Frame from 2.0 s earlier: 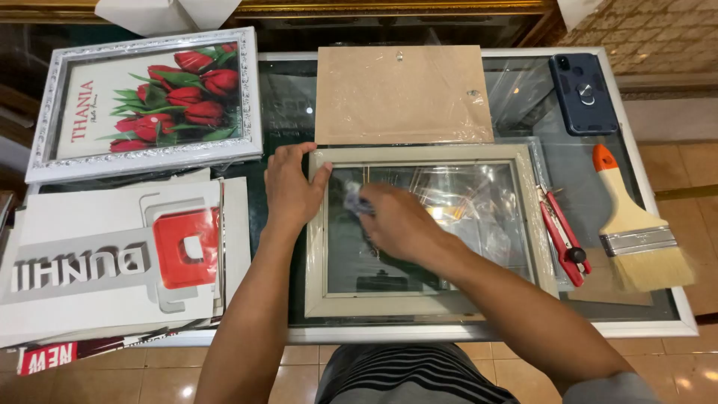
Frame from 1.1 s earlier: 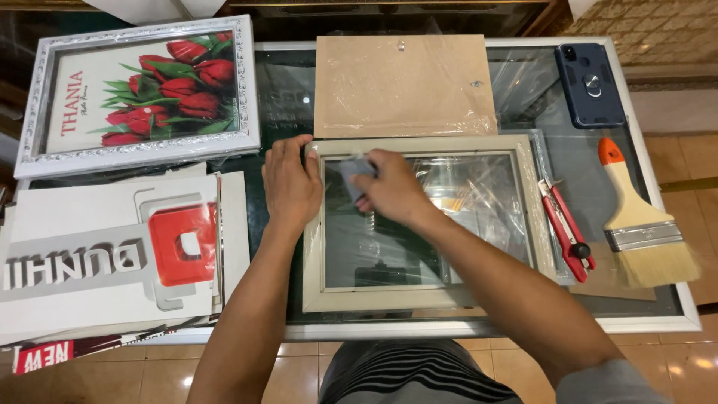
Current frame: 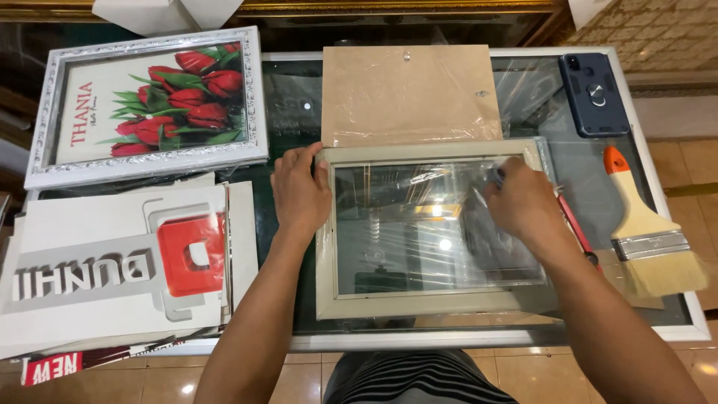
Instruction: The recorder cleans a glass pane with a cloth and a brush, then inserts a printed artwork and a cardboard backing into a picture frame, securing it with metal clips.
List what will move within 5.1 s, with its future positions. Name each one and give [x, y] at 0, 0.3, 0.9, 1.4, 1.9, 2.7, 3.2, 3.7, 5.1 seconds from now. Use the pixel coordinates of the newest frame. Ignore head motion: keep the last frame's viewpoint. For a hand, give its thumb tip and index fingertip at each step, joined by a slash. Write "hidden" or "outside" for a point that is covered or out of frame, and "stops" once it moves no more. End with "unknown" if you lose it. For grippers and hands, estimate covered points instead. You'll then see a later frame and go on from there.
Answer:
grey cleaning cloth: [497, 176] [360, 171] [457, 199] [446, 209] [359, 227] [369, 259] [336, 169] [363, 263] [433, 273]
right hand: [489, 190]/[498, 181] [365, 185]/[366, 173] [449, 212]/[458, 199] [445, 211]/[447, 207] [356, 251]/[359, 236] [374, 276]/[370, 260] [359, 184]/[347, 172] [383, 275]/[374, 271] [449, 284]/[442, 281]

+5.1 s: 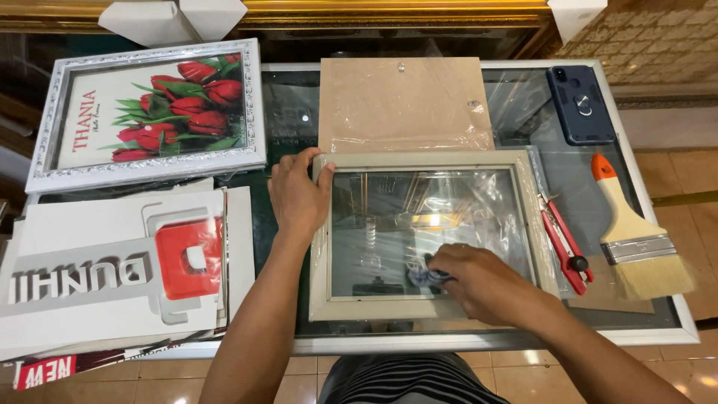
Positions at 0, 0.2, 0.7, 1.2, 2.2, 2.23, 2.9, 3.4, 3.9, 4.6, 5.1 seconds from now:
grey cleaning cloth: [429, 274] [434, 242] [459, 262] [492, 170] [336, 285] [333, 286] [421, 250] [482, 221] [332, 218] [350, 196] [478, 180]
right hand: [445, 285]/[438, 282] [453, 251]/[439, 249] [479, 277]/[471, 268] [513, 185]/[498, 170] [359, 286]/[344, 283] [358, 286]/[343, 283] [441, 255]/[422, 248] [497, 236]/[484, 220] [359, 229]/[337, 221] [371, 215]/[355, 199] [477, 190]/[478, 175]

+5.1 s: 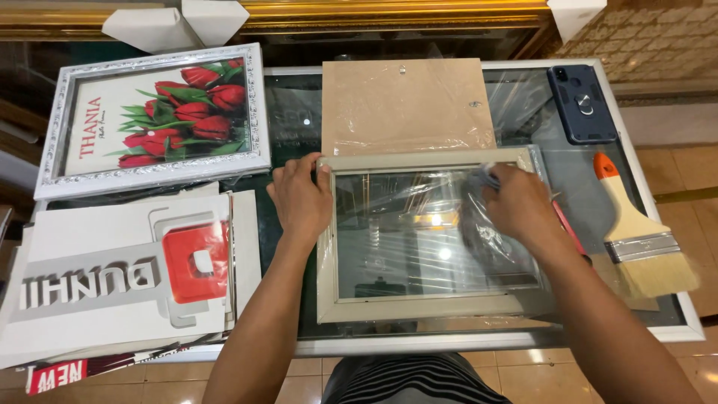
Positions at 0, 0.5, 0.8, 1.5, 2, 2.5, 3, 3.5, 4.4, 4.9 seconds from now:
grey cleaning cloth: [484, 178] [340, 189] [342, 249] [411, 175] [511, 168] [529, 268] [356, 277] [413, 202] [342, 201] [355, 189]
left hand: [326, 169]/[320, 159] [319, 169]/[320, 157] [319, 168]/[319, 159] [330, 172]/[321, 159] [327, 172]/[317, 160] [325, 171]/[315, 159] [329, 170]/[318, 159] [395, 215]/[377, 194] [345, 201]/[337, 188] [347, 186]/[341, 178]
right hand: [482, 189]/[483, 174] [362, 200]/[350, 195] [361, 255]/[354, 252] [424, 187]/[422, 178] [514, 179]/[521, 178] [530, 282]/[541, 282] [373, 283]/[357, 278] [408, 211]/[415, 200] [458, 195]/[460, 175] [524, 164]/[527, 154]

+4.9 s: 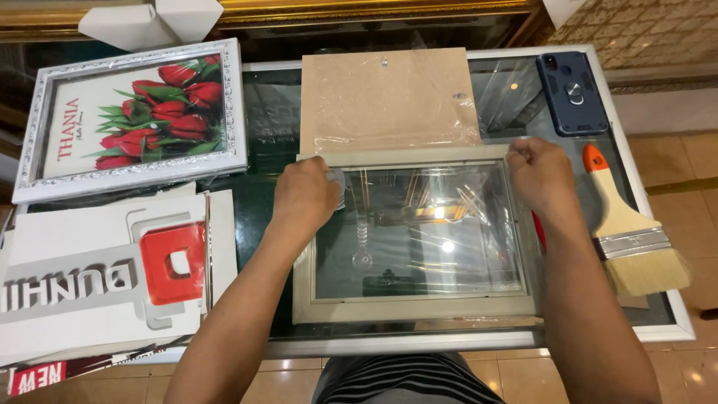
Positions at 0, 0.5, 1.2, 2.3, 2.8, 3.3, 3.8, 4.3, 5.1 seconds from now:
grey cleaning cloth: [337, 186] hidden hidden hidden hidden [411, 279] [361, 272] [422, 269] [400, 236]
left hand: [328, 183]/[322, 174] [388, 180]/[387, 177] [472, 170]/[473, 168] [494, 215]/[491, 226] [516, 262]/[513, 264] [404, 269]/[408, 276] [354, 285]/[355, 240] [386, 245]/[377, 215] [308, 181]/[300, 158]
right hand: [511, 157]/[514, 146] [513, 157]/[514, 148] [510, 158]/[511, 145] [505, 160]/[508, 148] [510, 159]/[511, 145] [507, 161]/[511, 146] [457, 217]/[449, 175] [432, 283]/[420, 245] [413, 253]/[405, 231]

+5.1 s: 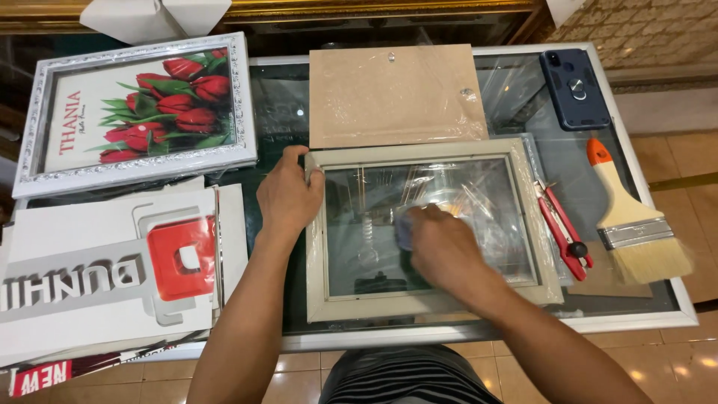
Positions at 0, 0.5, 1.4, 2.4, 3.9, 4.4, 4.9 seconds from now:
grey cleaning cloth: [405, 228] [488, 185] [488, 178] [333, 269] [332, 193] [492, 210] [332, 221]
right hand: [418, 244]/[410, 223] [500, 191]/[491, 172] [499, 181]/[489, 168] [344, 297]/[334, 266] [342, 219]/[338, 204] [499, 224]/[495, 203] [339, 248]/[327, 230]

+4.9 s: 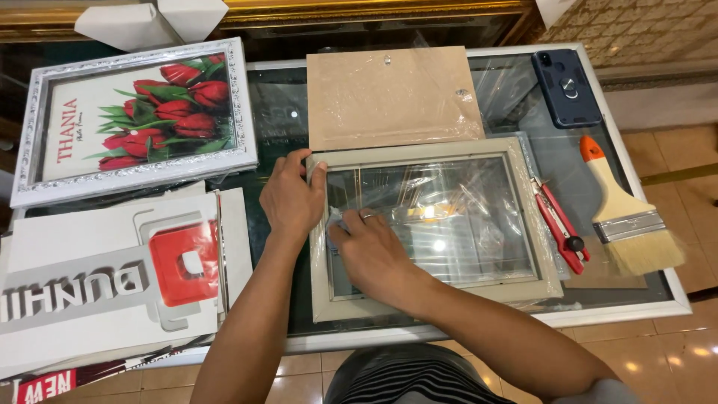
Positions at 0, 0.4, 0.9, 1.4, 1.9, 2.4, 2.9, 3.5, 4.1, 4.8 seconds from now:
grey cleaning cloth: [337, 221] [489, 230] [380, 208] [349, 246] [333, 181] [473, 172] [499, 233] [355, 267] [562, 163] [567, 169]
wide paintbrush with orange tip: [623, 212] [623, 212] [623, 212] [623, 212] [623, 212] [623, 212] [623, 212] [623, 212] [623, 212] [660, 216]
right hand: [344, 247]/[332, 230] [494, 253]/[487, 231] [386, 230]/[375, 208] [355, 263]/[343, 251] [336, 206]/[335, 189] [471, 189]/[476, 170] [511, 247]/[503, 221] [365, 278]/[349, 260] [558, 169]/[570, 157] [689, 168]/[693, 174]

